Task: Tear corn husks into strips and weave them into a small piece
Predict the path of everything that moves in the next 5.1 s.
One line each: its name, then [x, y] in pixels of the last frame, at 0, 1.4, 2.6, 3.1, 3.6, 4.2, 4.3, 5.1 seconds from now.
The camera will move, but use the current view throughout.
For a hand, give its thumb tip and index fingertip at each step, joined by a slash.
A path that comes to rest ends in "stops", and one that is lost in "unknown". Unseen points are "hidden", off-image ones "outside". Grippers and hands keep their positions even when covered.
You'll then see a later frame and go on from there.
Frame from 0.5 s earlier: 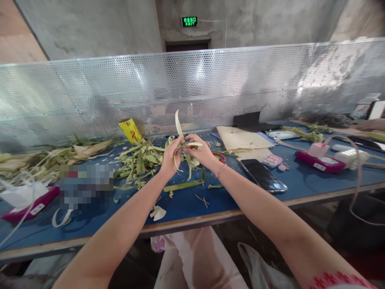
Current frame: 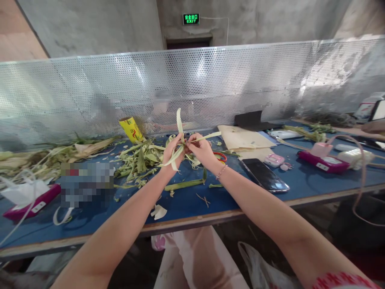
right hand: [186, 144]/[190, 143] [184, 148]/[185, 147] [188, 146]/[187, 147] [182, 152]/[180, 144] [181, 152]/[179, 144] [188, 148]/[184, 142] [187, 149]/[184, 143] [101, 178]/[95, 179]

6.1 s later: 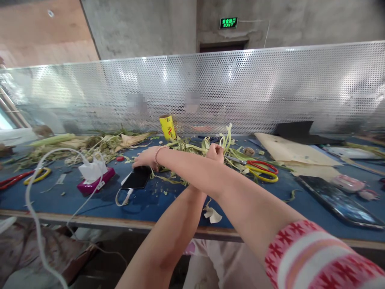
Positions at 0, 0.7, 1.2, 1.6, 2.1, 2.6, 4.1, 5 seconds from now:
pale green woven corn husk strips: [224, 144] [222, 145] [222, 145] [222, 144] [226, 145] [226, 145] [234, 142] [238, 143]
right hand: [158, 169]/[135, 170] [163, 159]/[156, 159] [211, 135]/[204, 132] [229, 150]/[226, 142] [226, 149]/[230, 147] [230, 146]/[238, 141] [234, 144]/[235, 143] [241, 140]/[242, 142]

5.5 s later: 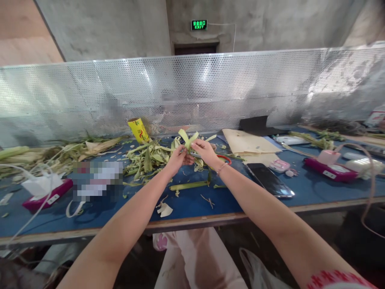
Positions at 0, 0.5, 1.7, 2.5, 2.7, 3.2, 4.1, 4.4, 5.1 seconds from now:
right hand: [190, 144]/[191, 149] [189, 149]/[189, 155] [188, 150]/[191, 147] [189, 149]/[187, 146] [188, 150]/[186, 147] [192, 152]/[182, 147] [186, 146]/[190, 148] [188, 144]/[190, 148] [188, 143]/[192, 145]

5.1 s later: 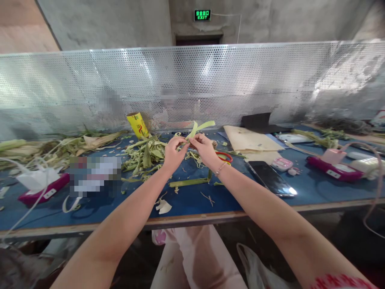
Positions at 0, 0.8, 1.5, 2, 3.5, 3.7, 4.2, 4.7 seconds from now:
pale green woven corn husk strips: [189, 139] [188, 141] [187, 143] [186, 148] [187, 150] [185, 149] [185, 150] [186, 147]
left hand: [188, 144]/[187, 144] [187, 142]/[183, 144] [187, 145]/[185, 147] [191, 148]/[192, 147] [190, 151]/[193, 150] [190, 150]/[191, 150] stops
right hand: [189, 139]/[192, 141] [195, 140]/[199, 131] [193, 145]/[185, 144] [193, 146]/[179, 137] [186, 146]/[179, 144] [186, 145]/[182, 140] [186, 146]/[194, 151] [188, 139]/[194, 146]

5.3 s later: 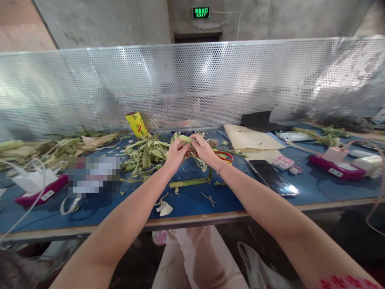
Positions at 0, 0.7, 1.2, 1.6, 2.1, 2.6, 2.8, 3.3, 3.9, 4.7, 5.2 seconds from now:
left hand: [190, 144]/[188, 144] [191, 142]/[186, 142] [190, 143]/[185, 141] [190, 142]/[185, 141] [189, 142]/[184, 141] [190, 145]/[185, 140] [191, 145]/[186, 140] [190, 141]/[187, 142] [177, 137]/[176, 141] [166, 137]/[167, 140] [169, 136]/[176, 142]

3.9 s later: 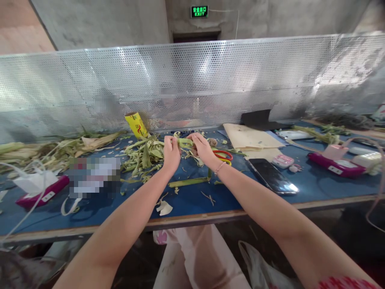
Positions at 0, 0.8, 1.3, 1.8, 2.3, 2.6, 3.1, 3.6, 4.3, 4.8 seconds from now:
left hand: [176, 137]/[175, 141] [166, 137]/[166, 140] [168, 136]/[176, 142] [176, 136]/[178, 143] [176, 133]/[173, 144] [177, 133]/[177, 146] [182, 140]/[178, 142] [178, 135]/[178, 142] [175, 134]/[170, 141] [168, 133]/[165, 139]
right hand: [191, 136]/[188, 140] [190, 139]/[191, 143] [191, 138]/[192, 142] [189, 140]/[189, 144] [188, 141]/[190, 145] [188, 140]/[189, 144] [183, 145]/[185, 143] [187, 141]/[184, 141] [181, 149]/[184, 148] [188, 141]/[190, 144]

